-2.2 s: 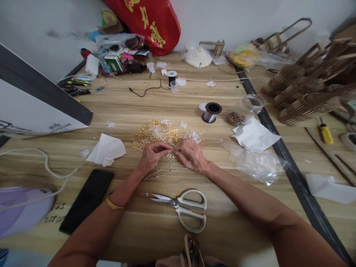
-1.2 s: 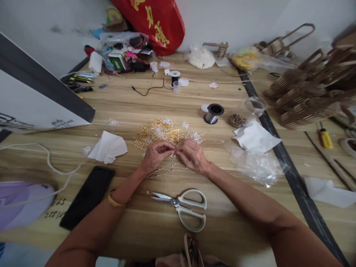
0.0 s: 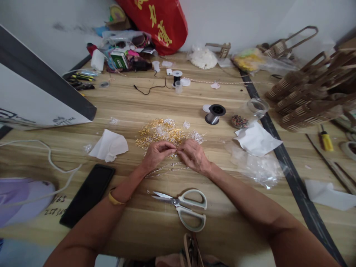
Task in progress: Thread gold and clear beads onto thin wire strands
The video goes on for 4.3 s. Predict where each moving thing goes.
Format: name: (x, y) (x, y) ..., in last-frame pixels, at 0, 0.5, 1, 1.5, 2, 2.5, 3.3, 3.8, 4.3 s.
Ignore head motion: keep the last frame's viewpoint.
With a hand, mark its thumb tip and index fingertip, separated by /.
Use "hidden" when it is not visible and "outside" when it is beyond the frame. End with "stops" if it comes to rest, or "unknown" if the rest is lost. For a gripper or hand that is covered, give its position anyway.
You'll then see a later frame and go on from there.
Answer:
thin beaded wire strand: (177, 150) (177, 149) (188, 142) (193, 141) (192, 140) (177, 150) (177, 149) (180, 146) (184, 143)
right hand: (179, 153)/(177, 152) (181, 151)/(178, 149) (194, 138)/(187, 144) (208, 130)/(196, 137) (203, 132)/(193, 139) (176, 155)/(176, 148) (179, 152)/(177, 151) (183, 146)/(181, 146) (184, 143)/(184, 144)

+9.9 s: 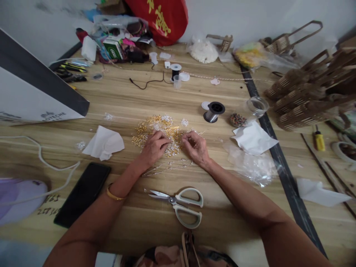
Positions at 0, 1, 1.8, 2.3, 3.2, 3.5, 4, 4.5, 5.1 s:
left hand: (169, 143)/(172, 142) (159, 141)/(171, 139) (158, 140)/(172, 138) (158, 141)/(171, 140) (162, 142)/(175, 138) (160, 141)/(173, 140) (162, 141)/(174, 139) (170, 142)/(173, 142) (170, 140)/(175, 138)

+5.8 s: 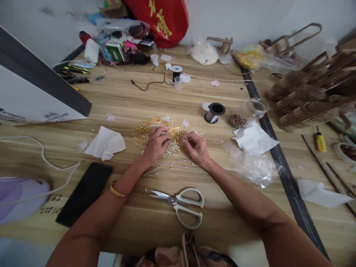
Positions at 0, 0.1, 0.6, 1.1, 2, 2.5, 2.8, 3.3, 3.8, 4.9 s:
thin beaded wire strand: (183, 139) (183, 140) (183, 139) (183, 139) (182, 139) (183, 140) (183, 139) (182, 139) (180, 145) (179, 146)
left hand: (170, 140)/(173, 140) (171, 140)/(173, 140) (172, 141)/(174, 142) (172, 142)/(173, 143) (173, 145)/(171, 144) (173, 143)/(173, 143) (173, 143)/(173, 144) (171, 140)/(171, 141) (177, 144)/(175, 142) (177, 148)/(175, 145)
right hand: (184, 141)/(183, 142) (184, 141)/(183, 142) (184, 141)/(183, 142) (183, 141)/(183, 142) (184, 141)/(183, 143) (183, 141)/(183, 142) (183, 141)/(183, 143) (183, 142)/(182, 143) (183, 148)/(182, 148) (182, 149)/(180, 147)

